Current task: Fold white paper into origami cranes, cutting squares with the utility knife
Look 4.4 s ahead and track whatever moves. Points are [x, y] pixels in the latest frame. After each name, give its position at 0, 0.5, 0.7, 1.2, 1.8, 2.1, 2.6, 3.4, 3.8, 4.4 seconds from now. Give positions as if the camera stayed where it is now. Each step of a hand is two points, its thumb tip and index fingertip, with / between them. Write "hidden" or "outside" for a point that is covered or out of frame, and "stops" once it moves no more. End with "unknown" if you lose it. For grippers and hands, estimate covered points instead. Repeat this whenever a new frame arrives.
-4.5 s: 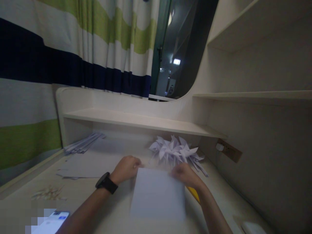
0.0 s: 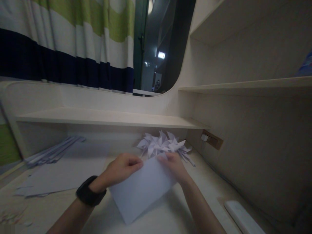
white paper sheet: [143, 189] [168, 162] [159, 152] [149, 161] [151, 192] [158, 199] [162, 184] [148, 202] [144, 198] [156, 209]
yellow utility knife: [184, 186] [184, 186] [184, 186] [184, 186] [184, 186] [184, 186] [184, 186] [184, 186] [184, 179] [183, 171]
left hand: [142, 164]/[142, 171] [134, 160]/[130, 168] [138, 148]/[145, 155] [139, 152]/[145, 151] [141, 187]/[142, 194] [143, 201]/[139, 202] [144, 221]/[144, 212] [137, 183]/[137, 177] [132, 184]/[132, 181] [151, 198]/[153, 183]
right hand: [158, 157]/[162, 164] [183, 144]/[181, 148] [172, 152]/[167, 149] [166, 149]/[167, 143] [163, 174]/[165, 179] [167, 172]/[167, 174] [172, 163]/[170, 163] [154, 175]/[153, 176] [174, 174]/[174, 174] [180, 173]/[180, 168]

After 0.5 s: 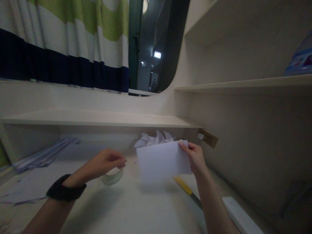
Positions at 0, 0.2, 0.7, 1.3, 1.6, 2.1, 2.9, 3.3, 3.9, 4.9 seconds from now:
white paper sheet: [163, 161] [153, 152] [144, 162] [146, 193] [153, 199] [157, 184] [144, 203] [140, 198] [152, 209] [152, 209]
yellow utility knife: [185, 187] [185, 187] [185, 187] [185, 187] [185, 187] [185, 187] [185, 187] [182, 179] [179, 170] [186, 185]
left hand: [130, 161]/[126, 169] [133, 148]/[141, 156] [135, 153]/[141, 151] [137, 188]/[139, 195] [139, 202]/[136, 203] [140, 222]/[140, 213] [133, 184]/[133, 178] [128, 185]/[128, 183] [148, 198]/[149, 183] [148, 191]/[152, 181]
right hand: [179, 143]/[177, 148] [167, 152]/[163, 148] [162, 148]/[163, 142] [160, 174]/[162, 179] [164, 171]/[163, 174] [168, 163]/[167, 162] [151, 175]/[149, 177] [171, 173]/[171, 173] [177, 172]/[176, 167] [184, 168]/[187, 165]

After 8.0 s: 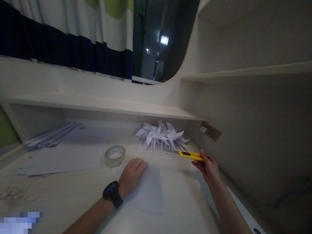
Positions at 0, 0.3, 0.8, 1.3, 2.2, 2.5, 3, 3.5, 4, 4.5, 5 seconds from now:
white paper sheet: [144, 189] [143, 185] [141, 185] [141, 189] [137, 189] [137, 189] [138, 189] [136, 189] [137, 188] [133, 185] [136, 182]
yellow utility knife: [188, 155] [177, 175] [174, 181] [172, 184] [169, 184] [170, 187] [173, 193] stops
left hand: [145, 168]/[147, 168] [145, 163]/[147, 163] [147, 162]/[148, 164] [151, 178]/[155, 169] [151, 187]/[156, 176] [151, 187]/[156, 176] [150, 185]/[154, 174] [153, 191]/[156, 176] [153, 192]/[157, 177] [152, 190]/[155, 177] [153, 189]/[156, 176]
right hand: [199, 151]/[201, 155] [186, 167]/[188, 170] [182, 173]/[183, 176] [178, 183]/[178, 180] [164, 192]/[161, 182] [164, 192]/[161, 189] [166, 197]/[163, 194] [165, 198]/[162, 193] [165, 201]/[163, 198] [164, 199]/[161, 197] [163, 197]/[162, 195]

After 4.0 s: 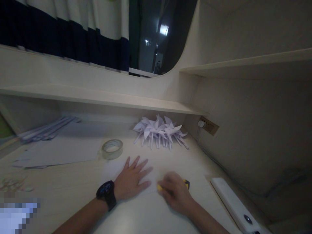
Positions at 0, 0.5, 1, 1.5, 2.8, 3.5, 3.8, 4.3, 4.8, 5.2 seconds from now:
left hand: [150, 184]/[154, 169] [148, 181]/[152, 169] [149, 181]/[153, 168] [149, 181]/[153, 169] [150, 180]/[154, 168] [143, 187]/[148, 171] unknown
right hand: [161, 191]/[159, 189] [160, 190]/[158, 188] [160, 188]/[158, 186] [159, 189]/[159, 188] [161, 191]/[160, 188] [164, 187]/[164, 184] [161, 189]/[162, 187] [159, 189]/[159, 188] [161, 193]/[161, 192] [160, 191]/[160, 188]

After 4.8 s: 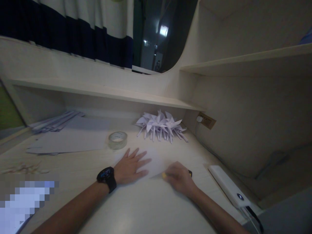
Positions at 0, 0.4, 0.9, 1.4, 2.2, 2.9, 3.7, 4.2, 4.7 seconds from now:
yellow utility knife: [172, 175] [169, 174] [167, 174] [164, 175] [164, 179] [156, 181] [149, 188] [145, 189] [135, 196]
right hand: [165, 176]/[164, 176] [163, 174]/[164, 173] [159, 174]/[159, 172] [157, 176]/[156, 175] [159, 178]/[156, 178] [152, 182]/[149, 180] [149, 186]/[147, 185] [146, 188]/[144, 188] [143, 192]/[140, 195]

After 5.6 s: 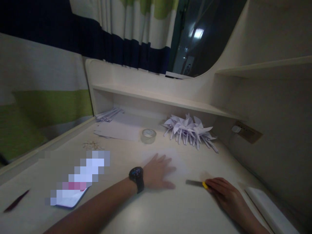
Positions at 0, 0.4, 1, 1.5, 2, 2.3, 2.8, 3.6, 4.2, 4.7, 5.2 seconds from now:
white paper sheet: [168, 168] [168, 168] [176, 163] [177, 148] [177, 161] [176, 172] [179, 173] [179, 172] [179, 172] [180, 171] [174, 167]
yellow utility knife: [207, 185] [211, 177] [263, 200] stops
left hand: [176, 190]/[178, 169] [176, 189]/[178, 174] [169, 161]/[166, 168] [170, 139]/[170, 140] [167, 151]/[166, 153] unknown
right hand: [209, 189]/[204, 183] [212, 179]/[210, 176] [190, 149]/[188, 149] [188, 154]/[182, 148] [187, 160]/[183, 159] [185, 167]/[181, 164] [187, 167]/[182, 163] [188, 167]/[181, 160] [189, 168]/[181, 158] [189, 167]/[181, 158] [183, 161]/[178, 153]

